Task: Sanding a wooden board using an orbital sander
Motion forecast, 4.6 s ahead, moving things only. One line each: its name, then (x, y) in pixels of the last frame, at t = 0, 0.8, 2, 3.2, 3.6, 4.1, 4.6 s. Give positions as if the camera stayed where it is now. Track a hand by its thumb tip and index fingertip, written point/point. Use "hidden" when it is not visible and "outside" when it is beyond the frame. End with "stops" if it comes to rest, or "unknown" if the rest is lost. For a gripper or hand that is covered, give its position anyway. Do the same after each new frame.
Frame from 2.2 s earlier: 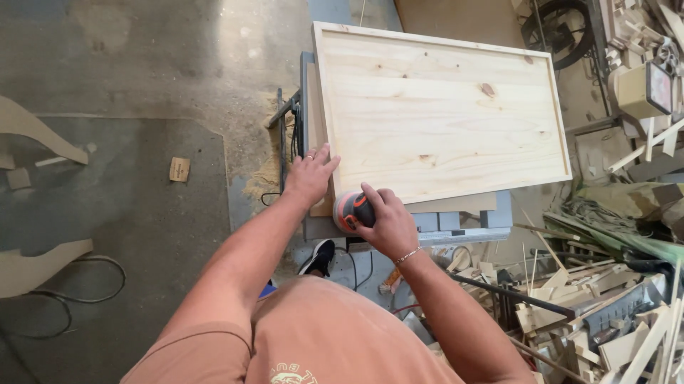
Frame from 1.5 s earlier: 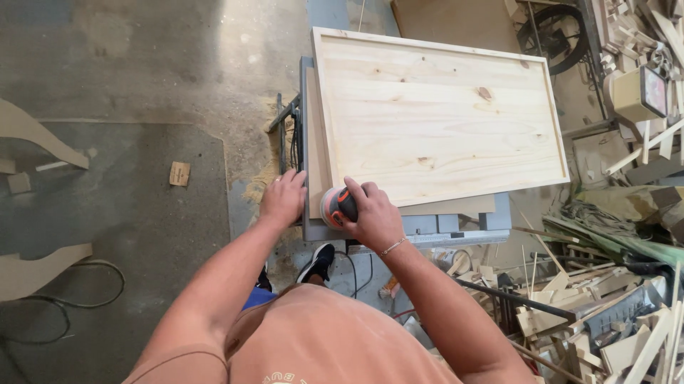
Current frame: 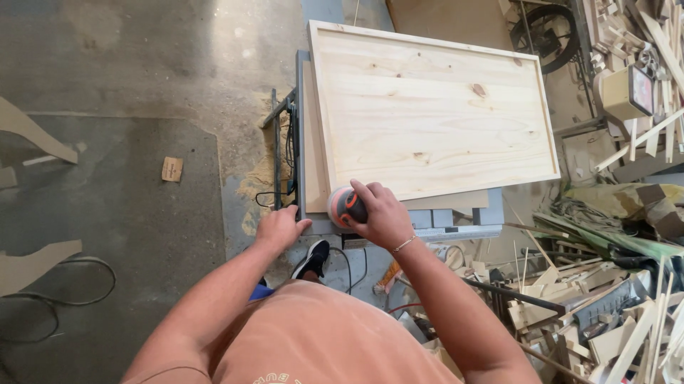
black and orange orbital sander: (347, 207) (336, 179) (363, 204) (337, 197) (339, 197) (343, 193) (343, 203)
left hand: (309, 221)/(296, 211) (308, 223)/(295, 216) (307, 220)/(293, 217) (306, 220)/(293, 217) (308, 223)/(293, 225) stops
right hand: (349, 221)/(353, 183) (336, 190)/(338, 150) (363, 217)/(366, 179) (337, 210)/(338, 170) (336, 209)/(339, 171) (339, 205)/(341, 168) (338, 214)/(338, 179)

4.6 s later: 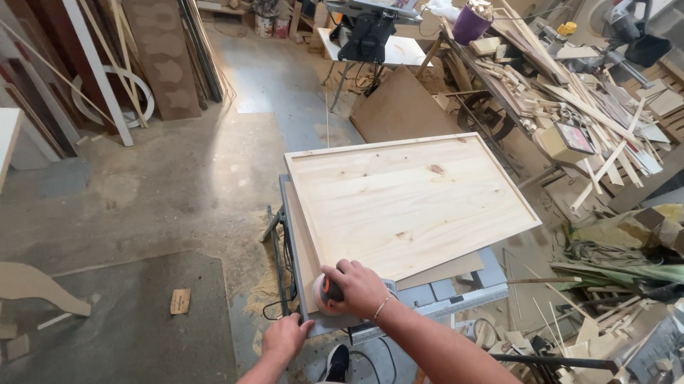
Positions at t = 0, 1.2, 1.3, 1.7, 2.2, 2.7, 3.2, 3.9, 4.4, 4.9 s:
black and orange orbital sander: (331, 291) (333, 294) (331, 292) (330, 283) (328, 280) (335, 291) (339, 294) (354, 297) (331, 279) (377, 280)
left hand: (311, 321)/(298, 329) (310, 323)/(298, 330) (311, 322)/(297, 330) (311, 322)/(297, 330) (310, 323)/(296, 330) (310, 323)/(296, 330) (311, 322)/(296, 329) (310, 324)/(297, 324) (308, 324)/(294, 328) (338, 331)/(337, 297)
right hand: (329, 304)/(322, 270) (334, 307)/(324, 276) (330, 307)/(323, 273) (332, 294)/(324, 261) (330, 290)/(322, 257) (336, 305)/(328, 271) (341, 306)/(334, 271) (358, 311)/(350, 276) (331, 294)/(325, 261) (378, 292)/(374, 260)

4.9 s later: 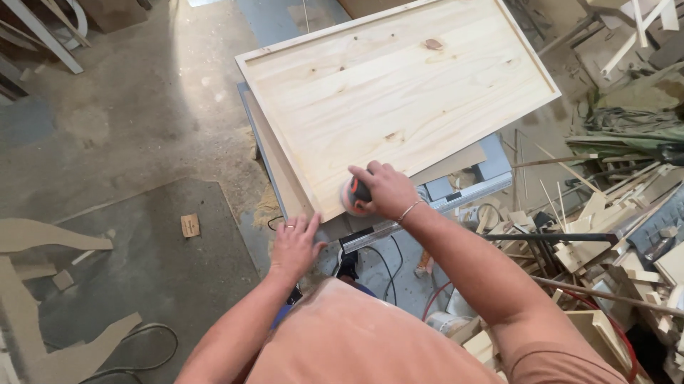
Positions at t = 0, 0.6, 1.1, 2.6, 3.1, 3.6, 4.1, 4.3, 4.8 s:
black and orange orbital sander: (358, 193) (359, 192) (326, 212) (308, 199) (312, 220) (338, 218) (318, 211) (319, 219) (319, 219)
left hand: (325, 246)/(319, 214) (325, 241)/(323, 214) (297, 261)/(288, 239) (299, 264)/(291, 239) stops
right hand: (360, 205)/(353, 172) (361, 204)/(355, 167) (327, 224)/(318, 192) (313, 212)/(298, 180) (321, 234)/(300, 208) (348, 232)/(330, 204) (321, 225)/(307, 193) (321, 234)/(309, 204) (324, 232)/(311, 202)

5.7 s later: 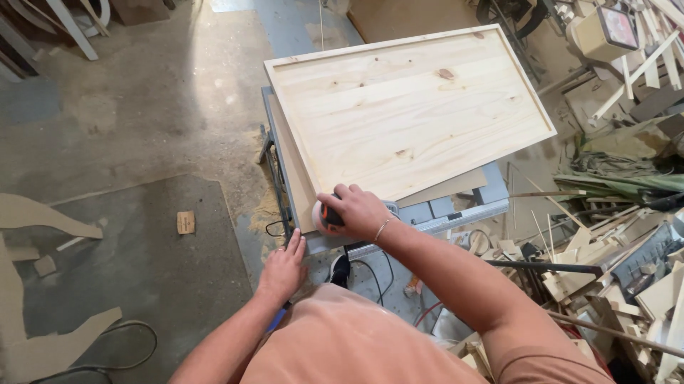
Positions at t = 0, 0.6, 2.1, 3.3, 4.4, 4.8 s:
black and orange orbital sander: (329, 215) (323, 209) (398, 194) (435, 177) (507, 153) (479, 160)
left hand: (304, 269)/(302, 241) (305, 270)/(303, 241) (308, 267)/(302, 241) (348, 247)/(340, 212) (410, 233)/(405, 199) (374, 239)/(366, 212)
right hand: (333, 228)/(321, 198) (325, 222)/(311, 192) (399, 202)/(403, 167) (433, 182)/(442, 154) (512, 151)/(516, 125) (478, 162)/(482, 133)

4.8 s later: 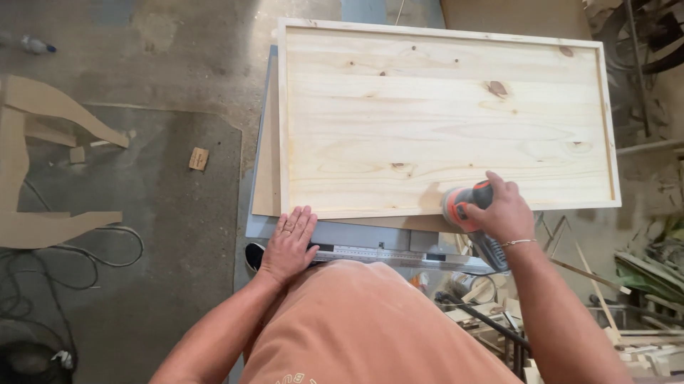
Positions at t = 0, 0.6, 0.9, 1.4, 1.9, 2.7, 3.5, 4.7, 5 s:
black and orange orbital sander: (469, 205) (387, 206) (349, 207) (296, 209) (307, 203) (419, 206) (365, 213) (242, 180) (238, 153)
left hand: (319, 247)/(316, 215) (296, 244)/(291, 211) (282, 245)/(283, 218) (262, 220)/(272, 196) (267, 224)/(280, 205) (301, 236)/(308, 212) (283, 238)/(291, 213) (191, 254)/(186, 245) (175, 256)/(171, 248)
right hand: (465, 208)/(488, 175) (384, 216)/(398, 178) (346, 218)/(360, 180) (294, 221)/(304, 182) (303, 216)/(317, 178) (415, 212)/(438, 178) (361, 227)/(369, 187) (238, 193)/(251, 152) (232, 164)/(244, 124)

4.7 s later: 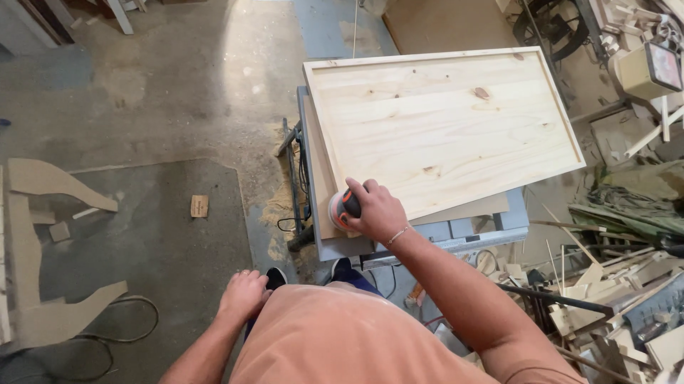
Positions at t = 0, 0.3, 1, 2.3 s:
black and orange orbital sander: (346, 207) (337, 185) (324, 121) (341, 185)
left hand: (270, 293)/(261, 286) (252, 300)/(244, 293) (251, 320)/(238, 319) (236, 329)/(224, 327)
right hand: (345, 219)/(349, 182) (334, 196)/(336, 160) (325, 129)/(323, 93) (340, 196)/(336, 161)

